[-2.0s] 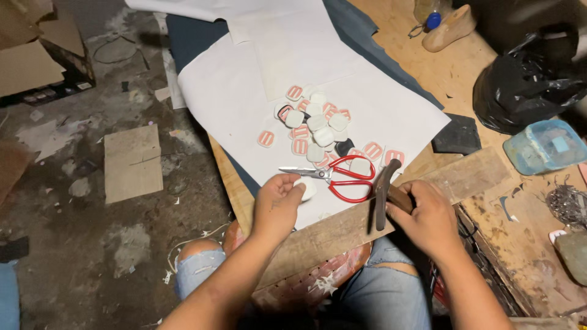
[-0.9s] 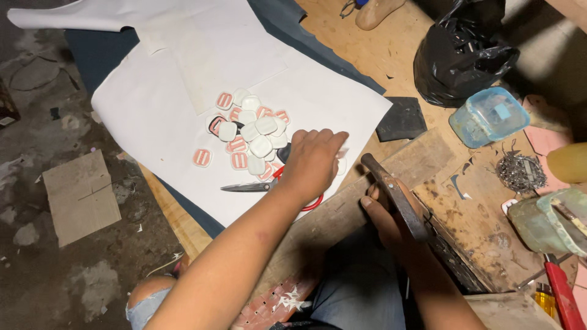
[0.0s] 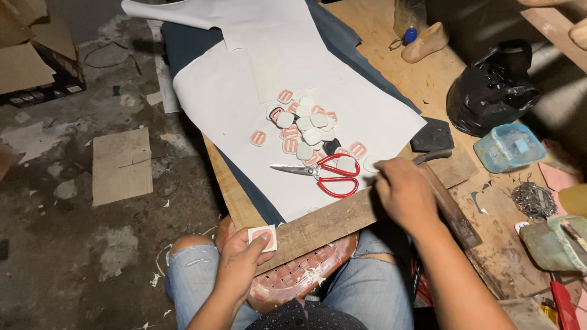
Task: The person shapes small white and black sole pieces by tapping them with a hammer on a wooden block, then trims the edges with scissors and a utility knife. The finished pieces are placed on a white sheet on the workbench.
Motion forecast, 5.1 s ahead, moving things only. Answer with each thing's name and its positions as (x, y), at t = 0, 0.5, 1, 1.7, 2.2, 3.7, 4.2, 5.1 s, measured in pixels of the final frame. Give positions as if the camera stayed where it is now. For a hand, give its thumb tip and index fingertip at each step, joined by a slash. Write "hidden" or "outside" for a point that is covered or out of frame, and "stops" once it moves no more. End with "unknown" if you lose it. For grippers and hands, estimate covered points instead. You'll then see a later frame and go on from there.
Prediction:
red-handled scissors: (320, 172) (320, 172) (311, 173) (300, 268) (296, 274) (305, 279) (312, 281) (309, 274)
white sole piece with red logo: (262, 239) (265, 237) (263, 236) (261, 243) (268, 246) (269, 265) (264, 259) (270, 257)
white rounded sole piece: (346, 164) (340, 157) (340, 144) stops
left hand: (264, 235)/(271, 232) (268, 233)/(274, 230) (266, 233)/(272, 229) (260, 239)/(271, 233) (267, 242)/(278, 236) (274, 263)/(280, 258) (268, 262)/(280, 253) (276, 255)/(285, 246)
right hand: (379, 180)/(379, 167) (342, 158)/(353, 151) (329, 178)/(330, 166) (310, 281)/(302, 265) (303, 281)/(295, 272) (309, 296)/(306, 283) (323, 297)/(322, 291) (311, 294)/(307, 277)

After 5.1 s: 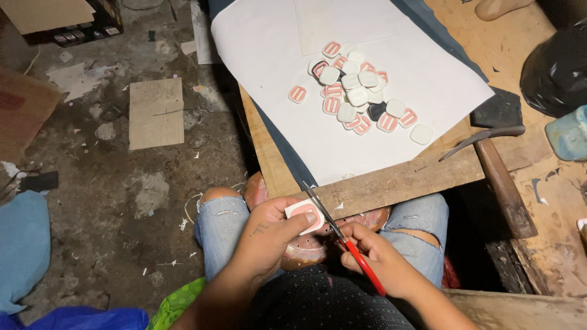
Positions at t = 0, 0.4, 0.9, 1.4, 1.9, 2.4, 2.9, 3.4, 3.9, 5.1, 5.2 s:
wooden-handled hammer: (500, 178) (500, 178) (500, 178) (500, 178) (500, 178) (500, 178) (500, 178) (486, 172) (398, 197) (257, 166) (252, 161)
red-handled scissors: (344, 239) (347, 239) (353, 239) (346, 237) (353, 239) (332, 140) (322, 134) stops
white sole piece with red logo: (305, 217) (303, 214) (301, 211) (308, 215) (305, 217) (283, 213) (261, 206) (271, 204) stops
long wooden plank: (415, 177) (415, 177) (415, 177) (415, 177) (415, 177) (415, 177) (415, 177) (415, 177) (391, 171) (396, 173) (396, 173)
left hand: (312, 216)/(320, 208) (308, 214)/(318, 208) (305, 214)/(307, 202) (314, 214)/(323, 210) (311, 219)/(321, 214) (286, 212)/(282, 200) (260, 208)/(259, 199) (265, 205)/(268, 197) (268, 204)/(270, 195) (268, 201)/(267, 199) (268, 201)/(267, 200)
right hand: (340, 260)/(336, 243) (346, 257)/(345, 249) (354, 256)/(352, 252) (342, 256)/(340, 244) (356, 260)/(352, 251) (341, 156)/(348, 141) (321, 229)/(319, 197) (476, 195)/(502, 160) (395, 214)/(414, 187) (284, 199)/(298, 185) (282, 194)/(294, 182)

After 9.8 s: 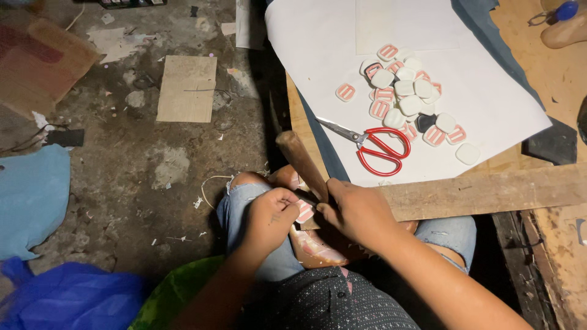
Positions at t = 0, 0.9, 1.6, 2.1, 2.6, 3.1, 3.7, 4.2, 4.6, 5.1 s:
wooden-handled hammer: (307, 170) (316, 184) (310, 166) (306, 173) (308, 181) (308, 184) (312, 173) (321, 178) (316, 166) (315, 165)
right hand: (321, 207)/(333, 195) (326, 218)/(341, 206) (322, 208)/(338, 197) (323, 211)/(335, 197) (326, 214)/(339, 202) (327, 215)/(339, 204) (322, 212)/(339, 202) (327, 217)/(341, 205) (325, 209)/(342, 199) (324, 208)/(339, 198)

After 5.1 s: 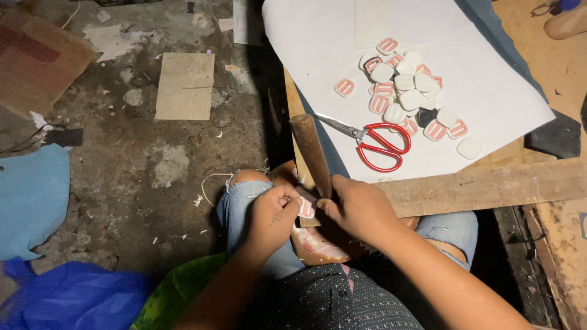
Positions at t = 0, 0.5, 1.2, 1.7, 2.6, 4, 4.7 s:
wooden-handled hammer: (314, 160) (314, 167) (314, 170) (306, 173) (303, 178) (434, 235) (419, 220)
white sole piece with red logo: (305, 207) (306, 208) (307, 208) (308, 209) (310, 209) (377, 209) (379, 204)
left hand: (300, 201)/(303, 202) (299, 203)/(301, 201) (300, 204)/(303, 203) (298, 205)/(301, 202) (301, 207)/(304, 205) (372, 224)/(373, 214) (374, 222)/(376, 214)
right hand: (323, 204)/(338, 194) (324, 207)/(339, 196) (327, 209)/(342, 199) (330, 208)/(343, 197) (329, 205)/(336, 191) (423, 250)/(414, 223) (412, 237)/(412, 207)

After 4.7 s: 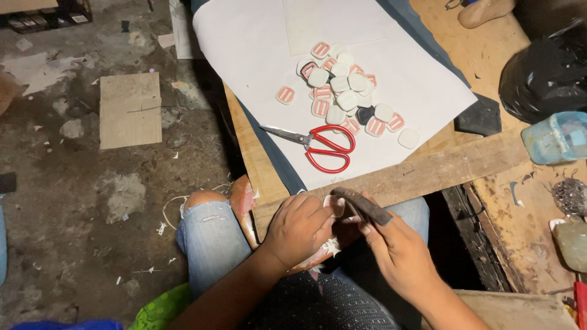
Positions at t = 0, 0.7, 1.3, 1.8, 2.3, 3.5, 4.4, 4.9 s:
wooden-handled hammer: (369, 213) (382, 224) (402, 238) (383, 225) (383, 224) (408, 248) (376, 240) (403, 250)
left hand: (328, 222)/(330, 214) (332, 219)/(329, 212) (344, 218)/(335, 194) (334, 218)/(332, 198) (346, 215)/(327, 201) (345, 224)/(333, 208) (338, 223)/(333, 208) (330, 210)/(335, 211)
right hand: (365, 230)/(361, 201) (374, 237)/(369, 208) (385, 243)/(395, 212) (376, 241)/(372, 225) (373, 239)/(375, 211) (387, 255)/(391, 229) (368, 254)/(363, 231) (413, 223)/(386, 215)

